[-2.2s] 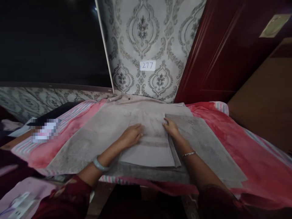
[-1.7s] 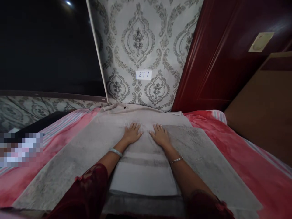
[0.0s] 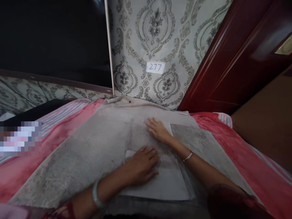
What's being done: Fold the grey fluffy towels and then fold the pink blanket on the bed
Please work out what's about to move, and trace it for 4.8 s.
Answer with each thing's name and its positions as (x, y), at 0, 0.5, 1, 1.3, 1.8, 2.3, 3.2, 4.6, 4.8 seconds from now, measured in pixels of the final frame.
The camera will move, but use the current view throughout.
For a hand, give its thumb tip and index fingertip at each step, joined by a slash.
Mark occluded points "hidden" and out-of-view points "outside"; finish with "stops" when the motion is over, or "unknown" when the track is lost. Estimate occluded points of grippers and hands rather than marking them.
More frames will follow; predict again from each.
grey fluffy towel with striped border: (172, 157) (172, 157) (172, 157) (172, 157) (172, 153) (173, 154) (178, 161) (161, 152) (162, 155)
left hand: (156, 173)/(160, 159) (148, 191)/(160, 170) (147, 182)/(160, 169) (149, 178)/(161, 167) (155, 169)/(161, 161) (175, 153)/(177, 144) (160, 126)/(162, 126) (151, 129)/(151, 125) (151, 131)/(151, 129)
right hand: (149, 130)/(145, 123) (142, 126)/(140, 119) (150, 129)/(149, 121) (179, 130)/(179, 122) (229, 151)/(227, 153) (229, 156)/(230, 157) (183, 137)/(176, 126) (172, 174)/(167, 162) (172, 175)/(167, 164)

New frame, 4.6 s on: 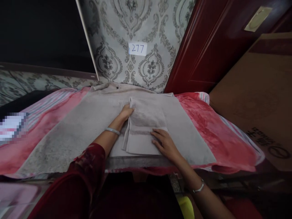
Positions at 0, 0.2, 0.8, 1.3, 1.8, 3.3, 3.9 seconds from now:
left hand: (136, 110)/(136, 107) (136, 111)/(136, 111) (130, 129)/(130, 115) (140, 119)/(141, 111) (140, 118)/(139, 111) (147, 116)/(144, 108) (145, 129)/(145, 118)
right hand: (152, 140)/(149, 133) (152, 141)/(149, 134) (152, 139)/(148, 133) (141, 133)/(140, 123) (145, 114)/(143, 107) (147, 109)/(144, 105) unknown

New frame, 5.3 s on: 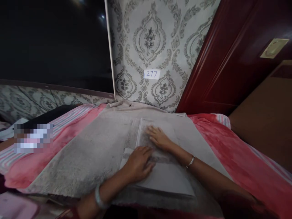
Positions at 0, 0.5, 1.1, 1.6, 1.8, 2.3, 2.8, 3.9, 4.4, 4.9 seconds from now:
grey fluffy towel with striped border: (155, 153) (155, 153) (155, 153) (155, 153) (155, 153) (155, 153) (155, 153) (155, 153) (157, 150) (159, 148)
left hand: (152, 166)/(154, 151) (148, 182)/(155, 158) (150, 178)/(155, 158) (144, 158)/(148, 149) (150, 156)/(155, 144) (148, 131)/(149, 124) (147, 123)/(146, 117) (167, 124)/(166, 121) (157, 124)/(153, 120) (157, 117)/(157, 115)
right hand: (150, 137)/(144, 131) (143, 124)/(141, 120) (149, 130)/(146, 123) (142, 166)/(140, 146) (140, 174)/(135, 157) (140, 174)/(134, 156) (140, 171)/(136, 153) (155, 179)/(150, 160) (156, 179)/(151, 160) (181, 157)/(188, 145)

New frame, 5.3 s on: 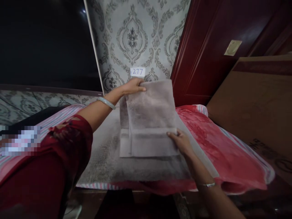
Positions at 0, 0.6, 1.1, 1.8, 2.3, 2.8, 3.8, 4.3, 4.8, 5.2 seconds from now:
grey fluffy towel with striped border: (149, 119) (138, 142) (140, 140) stops
left hand: (145, 90)/(143, 88) (115, 131)/(114, 128) (117, 128)/(115, 126) (115, 133)/(113, 123) (119, 122)/(114, 119) (118, 123)/(115, 120) (128, 127)/(126, 123) (128, 139)/(128, 129) (127, 148)/(127, 138) (136, 155)/(140, 141)
right hand: (168, 132)/(166, 132) (159, 159)/(149, 152) (171, 143)/(170, 143) (165, 137)/(166, 128) (165, 132)/(168, 129) (164, 132)/(166, 126) (148, 125)/(149, 121) (132, 148)/(133, 137) (142, 147)/(144, 137) (142, 159)/(136, 156)

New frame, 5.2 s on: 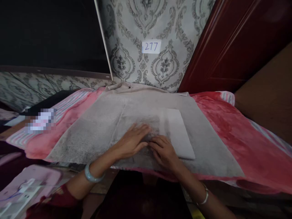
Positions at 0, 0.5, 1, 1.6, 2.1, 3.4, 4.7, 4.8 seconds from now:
grey fluffy towel with striped border: (152, 130) (152, 130) (152, 130) (152, 130) (152, 130) (149, 129) (144, 127) (145, 127)
left hand: (147, 143)/(151, 128) (142, 124)/(146, 115) (138, 113)/(138, 108) (152, 110)/(153, 107) (149, 110)/(150, 105) (122, 119)/(118, 113) unknown
right hand: (153, 147)/(146, 144) (156, 145)/(152, 135) (157, 143)/(152, 134) (153, 145)/(147, 134) (154, 145)/(149, 133) (183, 130)/(181, 122) (175, 123)/(172, 117) (174, 121)/(173, 114)

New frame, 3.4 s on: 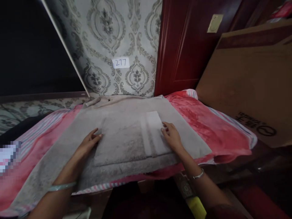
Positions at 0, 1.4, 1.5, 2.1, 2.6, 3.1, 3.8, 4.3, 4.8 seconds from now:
grey fluffy towel with striped border: (132, 137) (130, 136) (130, 136) (131, 137) (131, 137) (131, 136) (131, 136) (131, 140) (137, 142)
right hand: (162, 130)/(160, 123) (156, 126)/(153, 120) (154, 124)/(153, 118) (136, 122)/(137, 117) unknown

